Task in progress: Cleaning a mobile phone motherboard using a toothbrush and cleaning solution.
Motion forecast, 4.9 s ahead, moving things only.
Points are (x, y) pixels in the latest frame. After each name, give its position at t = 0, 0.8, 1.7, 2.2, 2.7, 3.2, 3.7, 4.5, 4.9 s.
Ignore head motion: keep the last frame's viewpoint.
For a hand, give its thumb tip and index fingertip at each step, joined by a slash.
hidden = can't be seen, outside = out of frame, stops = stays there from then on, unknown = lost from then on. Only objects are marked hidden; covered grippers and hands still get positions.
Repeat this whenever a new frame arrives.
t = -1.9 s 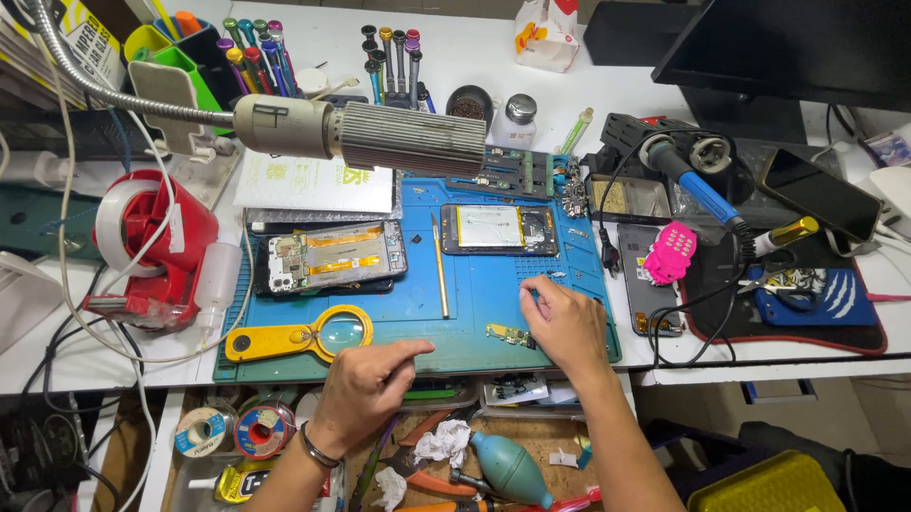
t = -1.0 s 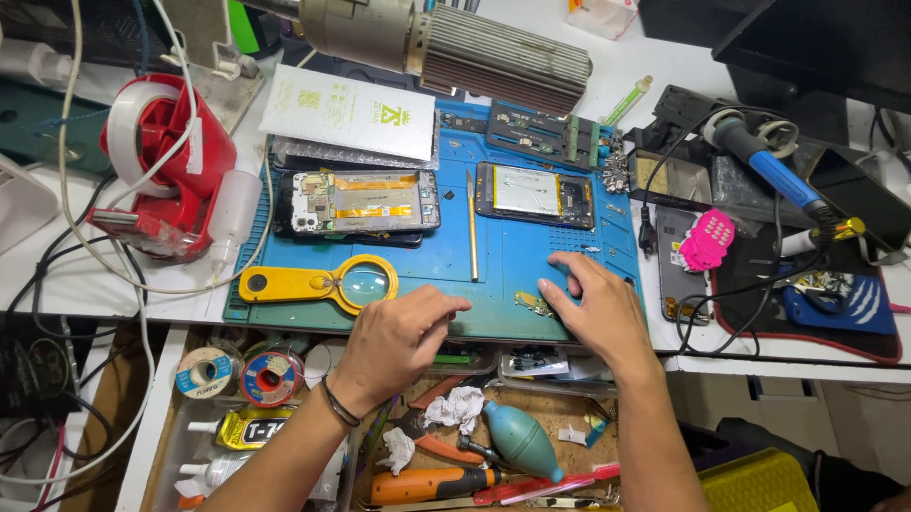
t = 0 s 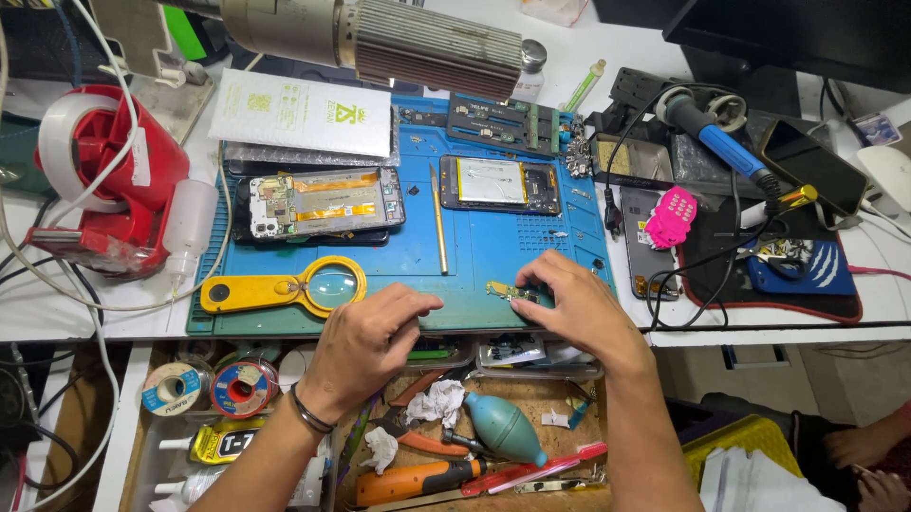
small green phone circuit board: (515, 294) (506, 285) (452, 311) (494, 253) (498, 249) (503, 247) (503, 247) (489, 252) (464, 277)
gold craft knife: (438, 220) (438, 220) (438, 220) (438, 220) (433, 205) (421, 211) (328, 318) (326, 320) (328, 303)
left hand: (414, 312)/(442, 305) (421, 316)/(447, 310) (438, 317)/(449, 309) (448, 285)/(454, 262) (441, 251)/(435, 221) (417, 248)/(412, 213) (278, 347)/(304, 321) (271, 332)/(277, 321) (326, 313)/(346, 295)
right hand: (517, 307)/(518, 286) (503, 294)/(499, 286) (466, 306)/(455, 306) (506, 261)/(495, 273) (510, 260)/(500, 271) (514, 258)/(504, 268) (512, 257)/(501, 268) (501, 261)/(495, 269) (475, 286)/(471, 282)

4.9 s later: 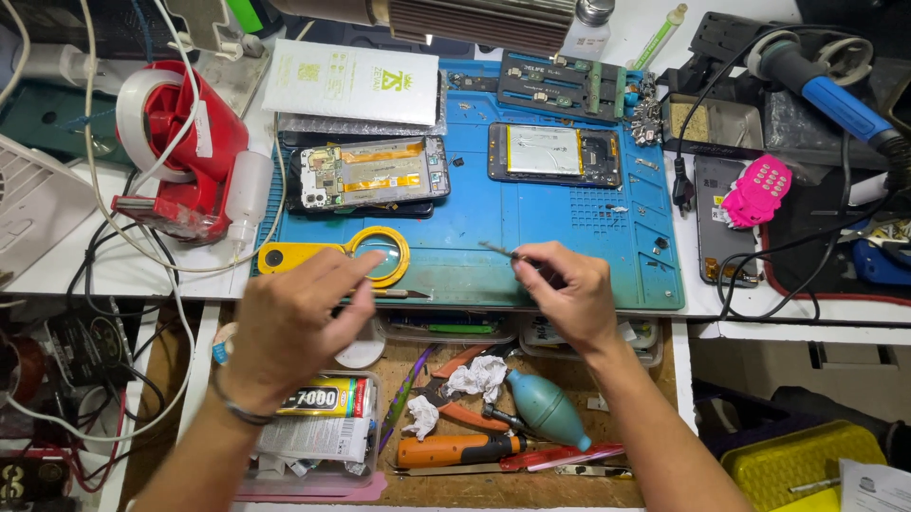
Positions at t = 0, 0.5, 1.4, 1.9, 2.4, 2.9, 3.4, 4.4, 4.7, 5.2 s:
small green phone circuit board: (510, 255) (505, 287) (495, 276) (496, 279) (497, 280) (497, 284) (495, 280) (511, 260) stops
purple and green toothbrush: (404, 390) (404, 390) (404, 390) (404, 390) (404, 390) (404, 390) (404, 390) (419, 370) (435, 387) (471, 281)
left hand: (368, 286)/(387, 268) (479, 290)/(489, 271) (462, 292)/(465, 254) (462, 290)/(471, 262) (463, 293)/(470, 263) (467, 289)/(477, 276) (461, 286)/(476, 273) (401, 389)/(407, 398) (436, 393)/(423, 383) (464, 291)/(484, 264)
right hand: (520, 264)/(516, 259) (531, 292)/(499, 255) (522, 273)/(505, 315) (530, 267)/(505, 318) (532, 268)/(506, 316) (537, 268)/(504, 323) (534, 271)/(500, 297) (521, 266)/(516, 266) (527, 262)/(526, 258) (527, 259)/(509, 247)

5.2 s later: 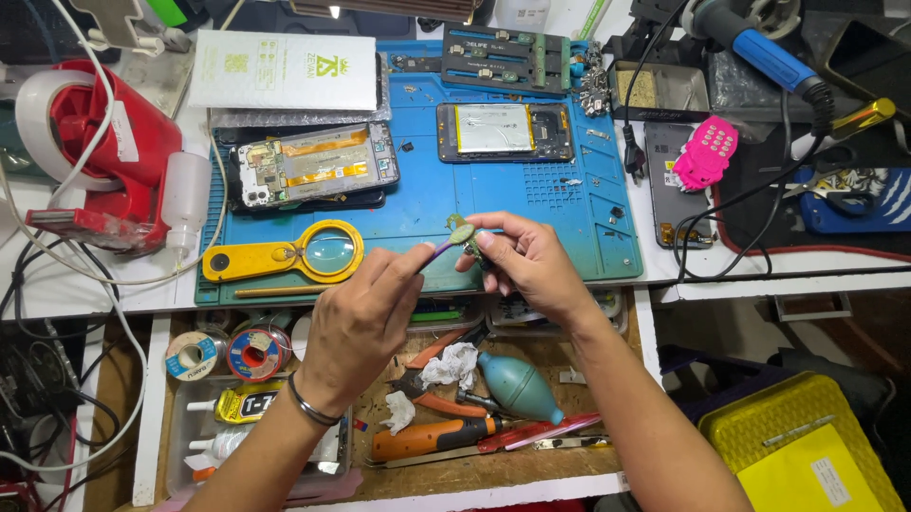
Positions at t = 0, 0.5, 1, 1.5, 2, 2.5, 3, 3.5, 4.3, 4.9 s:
small green phone circuit board: (467, 239) (490, 225) (441, 298) (435, 306) (441, 287) (439, 317) (435, 323) (441, 321) (441, 321) (441, 331)
purple and green toothbrush: (420, 265) (381, 282) (399, 255) (417, 279) (423, 278) (425, 305) stops
translucent squeeze bottle with needle tip: (185, 199) (185, 199) (185, 199) (185, 199) (188, 192) (179, 149) (140, 150) (403, 263) (329, 259) (370, 238)
left hand: (413, 276)/(431, 246) (386, 285)/(416, 286) (418, 235)/(431, 228) (314, 232)/(311, 198) (150, 278)/(160, 248) (143, 125)/(148, 121) (109, 118)/(64, 90) (423, 278)/(415, 235) (324, 291)/(328, 241) (413, 238)/(387, 238)
right hand: (479, 237)/(462, 228) (498, 225)/(480, 214) (436, 328)/(436, 327) (429, 327)/(429, 333) (438, 296)/(433, 301) (438, 323)/(433, 330) (426, 332)/(414, 337) (428, 333)/(416, 337) (429, 332)/(415, 335) (425, 343)/(413, 340)

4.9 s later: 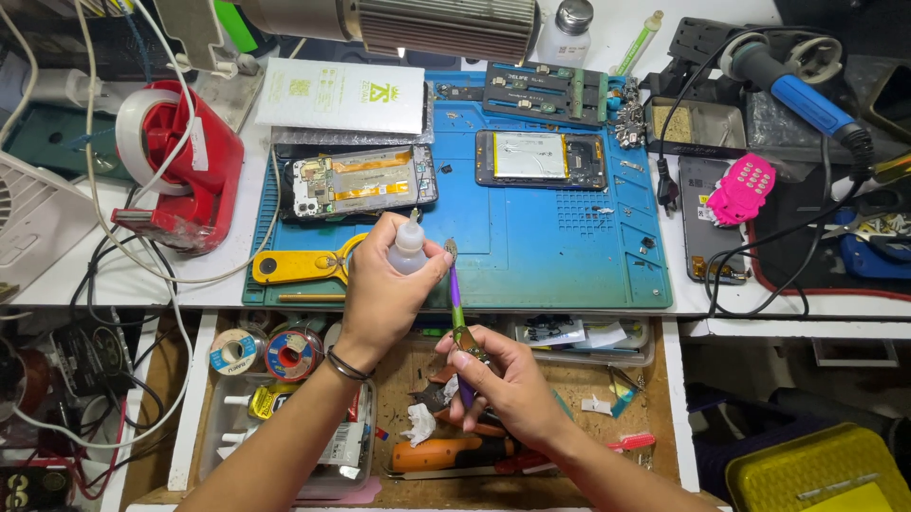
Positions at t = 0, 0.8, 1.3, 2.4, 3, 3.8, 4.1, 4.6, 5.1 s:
small green phone circuit board: (468, 346) (471, 339) (469, 336) (470, 336) (469, 336) (468, 340) (468, 337) (470, 341) (489, 336)
purple and green toothbrush: (458, 321) (462, 323) (462, 323) (463, 323) (462, 323) (457, 320) (457, 318) (457, 319) (372, 300)
translucent squeeze bottle with needle tip: (407, 252) (368, 273) (367, 244) (368, 237) (368, 239) (204, 211) (222, 192) (222, 199) (222, 199)
left hand: (449, 254)/(425, 252) (350, 288)/(375, 272) (384, 251)/(381, 252) (377, 237)/(377, 245) (377, 241)/(380, 246) (231, 221)/(161, 175) (240, 203)/(118, 125) (312, 275)/(315, 248) (366, 304)/(397, 306)
right hand: (453, 356)/(441, 352) (457, 347)/(444, 348) (457, 346)/(442, 347) (457, 347)/(444, 348) (457, 347)/(444, 348) (454, 352)/(442, 347) (455, 349)/(440, 345) (457, 354)/(440, 350) (474, 350)/(467, 356)

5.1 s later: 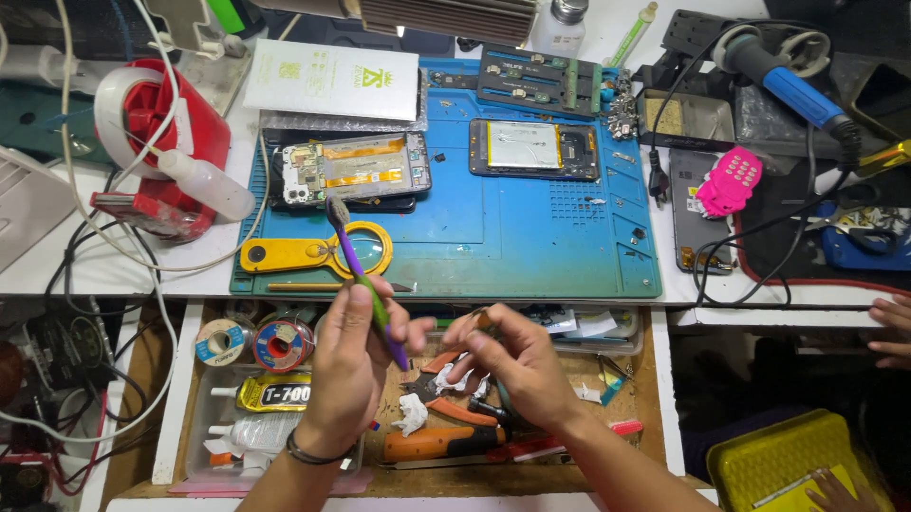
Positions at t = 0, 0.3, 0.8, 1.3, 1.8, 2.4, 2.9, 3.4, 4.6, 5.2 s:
small green phone circuit board: (484, 324) (604, 307) (576, 308) (545, 315) (510, 303) (479, 305) (480, 310) (527, 285) (489, 313) (504, 295)
purple and green toothbrush: (366, 287) (463, 339) (238, 423) outside (114, 509) (179, 420) (439, 255) (412, 270) (416, 289) (434, 284)
left hand: (360, 291)/(392, 294) (452, 350)/(477, 349) (239, 444)/(237, 404) outside outside/(105, 511) (178, 450)/(165, 409) (475, 278)/(475, 288) (405, 273)/(427, 282) (460, 299)/(454, 313) (435, 283)/(451, 260)
right hand: (469, 338)/(462, 344) (580, 310)/(568, 311) (558, 316)/(546, 318) (524, 326)/(516, 327) (495, 322)/(486, 313) (475, 331)/(462, 275) (486, 331)/(473, 280) (547, 288)/(511, 324) (512, 305)/(486, 354) (527, 290)/(482, 310)

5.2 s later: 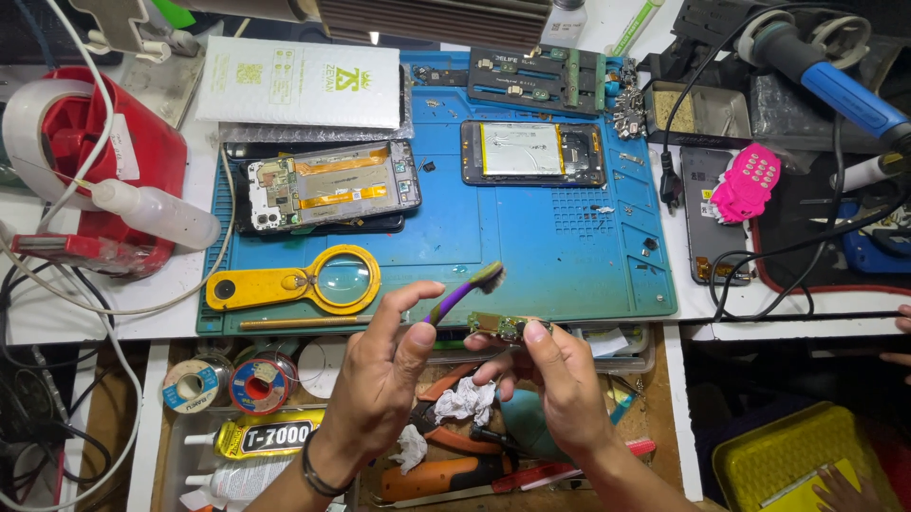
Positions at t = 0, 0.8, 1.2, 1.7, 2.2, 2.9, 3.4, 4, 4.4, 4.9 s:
small green phone circuit board: (503, 327) (517, 321) (513, 327) (519, 321) (519, 320) (516, 314) (520, 315) (487, 337) (481, 345) (484, 360)
purple and green toothbrush: (424, 324) (446, 350) (439, 340) (448, 349) (411, 313) (415, 308) (450, 357) (401, 314) (409, 321) (418, 324)
left hand: (425, 329)/(442, 292) (457, 376)/(468, 331) (437, 361)/(453, 321) (459, 370)/(471, 333) (414, 333)/(425, 294) (417, 332)/(427, 287) (460, 372)/(478, 334) (452, 328)/(418, 340) (450, 332)/(428, 344) (457, 347)/(425, 355)
right hand: (529, 323)/(479, 343) (541, 318)/(490, 333) (535, 322)/(480, 330) (544, 320)/(498, 340) (545, 319)/(495, 337) (544, 315)/(493, 325) (555, 311)/(497, 310) (521, 331)/(462, 340) (506, 331)/(462, 329) (488, 352)/(486, 292)

